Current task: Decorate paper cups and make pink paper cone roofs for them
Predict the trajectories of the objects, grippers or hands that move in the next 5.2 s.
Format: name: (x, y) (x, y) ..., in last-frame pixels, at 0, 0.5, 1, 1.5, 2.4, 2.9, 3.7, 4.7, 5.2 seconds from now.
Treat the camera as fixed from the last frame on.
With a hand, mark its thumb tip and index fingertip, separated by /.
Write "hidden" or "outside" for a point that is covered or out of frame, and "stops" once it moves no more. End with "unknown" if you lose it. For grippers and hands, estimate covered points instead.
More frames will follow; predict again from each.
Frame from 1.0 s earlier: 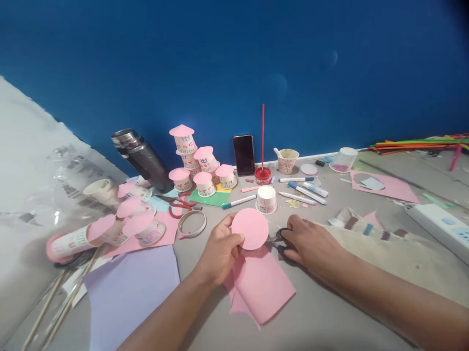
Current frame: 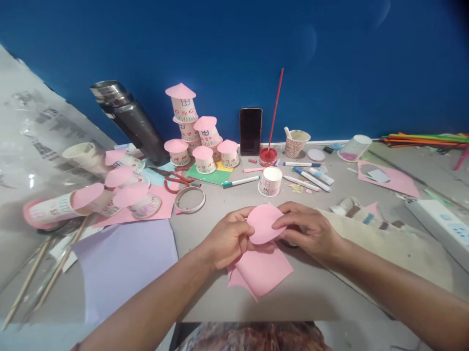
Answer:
pink paper circle: (265, 223) (271, 221) (270, 222) (269, 225) (269, 227) (272, 233) (278, 250) (282, 243) (279, 247)
left hand: (264, 233)/(274, 214) (278, 226)/(274, 226) (277, 226)/(273, 229) (278, 226)/(270, 233) (278, 235)/(271, 241) (269, 235)/(276, 236) (277, 243)/(281, 242) (268, 240)/(275, 247) (280, 249)/(276, 252)
right hand: (277, 227)/(272, 227) (276, 221)/(277, 211) (275, 223)/(276, 224) (274, 223)/(280, 229) (277, 232)/(290, 239) (286, 231)/(280, 236) (299, 249)/(284, 248) (290, 232)/(283, 240) (285, 236)/(280, 245)

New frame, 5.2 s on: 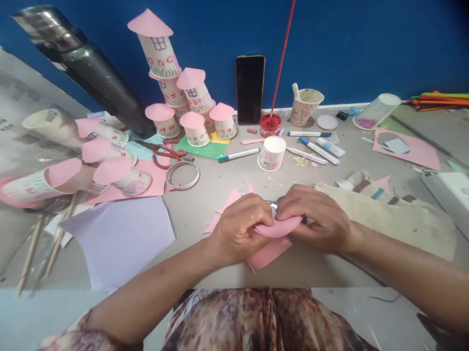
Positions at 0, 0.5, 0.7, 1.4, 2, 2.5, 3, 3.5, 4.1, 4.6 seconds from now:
pink paper circle: (278, 227) (278, 220) (277, 216) (274, 211) (271, 208) (262, 201) (272, 207) (251, 185) (226, 159) (229, 160)
black-handled scissors: (275, 206) hidden hidden hidden hidden hidden hidden (277, 205) (278, 193) (276, 197)
left hand: (280, 228)/(275, 232) (273, 227)/(270, 230) (276, 225)/(267, 228) (281, 222)/(258, 221) (284, 217)/(264, 212) (270, 210)/(257, 206) (272, 202)/(266, 198) (248, 189)/(247, 194) (225, 165)/(223, 168) (227, 167)/(224, 169)
right hand: (286, 215)/(280, 225) (286, 222)/(277, 218) (287, 224)/(278, 216) (283, 222)/(279, 210) (278, 219)/(277, 206) (280, 203)/(284, 200) (289, 197)/(283, 204) (288, 209)/(289, 207) (287, 201)/(285, 200) unknown

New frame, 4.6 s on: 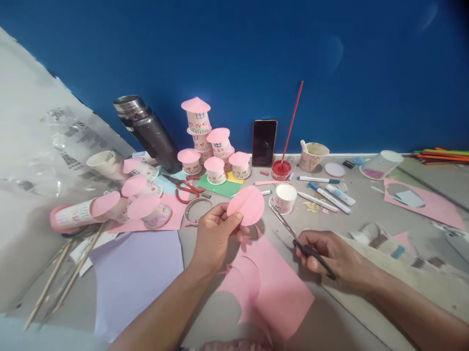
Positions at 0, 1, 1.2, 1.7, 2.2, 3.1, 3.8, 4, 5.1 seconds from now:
pink paper circle: (246, 206) (252, 218) (254, 219) (254, 220) (253, 222) (252, 226) stops
black-handled scissors: (289, 245) (284, 255) (284, 254) (283, 257) (281, 257) (282, 260) (282, 259) (283, 260) (287, 250)
left hand: (244, 213)/(241, 213) (248, 222)/(243, 227) (251, 225)/(245, 228) (252, 223)/(251, 224) (253, 224)/(254, 227) (254, 225)/(254, 230) (254, 228)/(253, 231) (253, 228)/(255, 231) (252, 228)/(247, 232)

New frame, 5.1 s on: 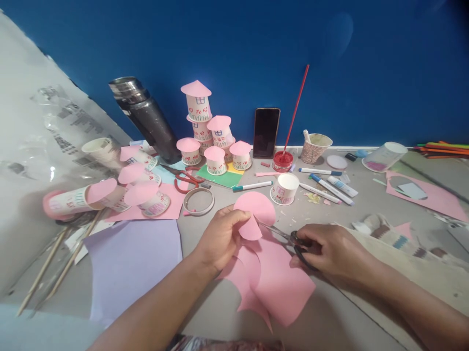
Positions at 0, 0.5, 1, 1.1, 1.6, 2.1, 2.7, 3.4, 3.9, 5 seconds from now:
pink paper circle: (254, 214) (258, 216) (269, 218) (274, 223) (280, 232) (281, 234) (283, 238) (269, 227) (275, 252) (284, 260)
black-handled scissors: (289, 238) (292, 228) (286, 226) stops
left hand: (253, 214)/(248, 219) (260, 215)/(257, 220) (273, 228)/(265, 217) (279, 235)/(271, 221) (289, 243)/(275, 232) (287, 244)/(276, 235) (290, 246)/(279, 240) (283, 232)/(274, 225) (282, 254)/(290, 242) (292, 245)/(279, 249)
right hand: (298, 253)/(311, 253) (313, 239)/(310, 232) (309, 218)/(309, 226) (307, 217)/(306, 228) (297, 231)/(302, 242) (293, 236)/(304, 249) (291, 249)/(304, 268) (285, 248)/(288, 251) (295, 257)/(306, 267) (288, 250)/(296, 257)

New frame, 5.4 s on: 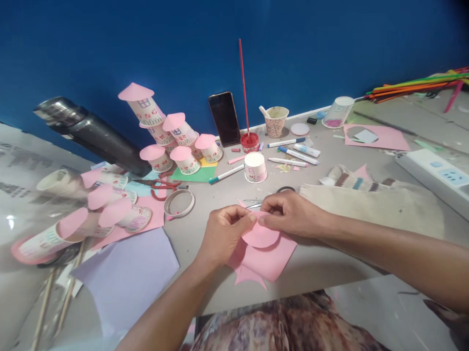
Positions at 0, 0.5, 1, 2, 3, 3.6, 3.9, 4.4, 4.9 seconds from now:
pink paper circle: (260, 230) (261, 229) (261, 230) (263, 225) (264, 230) (243, 210) (234, 208) (248, 222) (250, 227)
white and blue glue stick: (307, 150) (307, 150) (307, 150) (307, 150) (307, 150) (303, 145) (309, 139) (269, 198) (269, 203)
left hand: (262, 215)/(254, 224) (261, 216)/(253, 225) (260, 217)/(253, 227) (261, 220)/(257, 224) (265, 228)/(255, 238) (244, 203)/(236, 220) (237, 199)/(231, 219) (248, 216)/(248, 225) (245, 215)/(250, 221)
right hand: (262, 221)/(270, 224) (262, 221)/(270, 224) (261, 222)/(269, 225) (268, 214)/(268, 217) (264, 226)/(260, 221) (308, 147)/(310, 147) (309, 143)/(309, 144) (276, 198)/(272, 194) (278, 202)/(273, 197)

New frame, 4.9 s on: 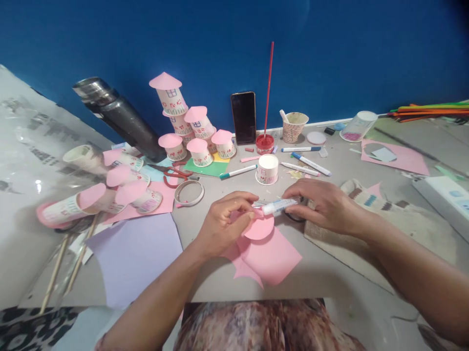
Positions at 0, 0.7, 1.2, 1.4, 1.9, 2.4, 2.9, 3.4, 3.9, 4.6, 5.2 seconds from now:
white and blue glue stick: (279, 206) (277, 210) (277, 217) (278, 213) (276, 213) (277, 212) (273, 214) (280, 209) (279, 213) (289, 206) (273, 214)
right hand: (288, 205)/(283, 201) (284, 211)/(279, 207) (280, 220)/(280, 218) (282, 216)/(282, 213) (281, 215)/(281, 212) (281, 214)/(281, 213) (283, 219)/(278, 223) (283, 213)/(284, 213) (283, 215)/(282, 213) (294, 207)/(296, 207) (283, 219)/(281, 225)

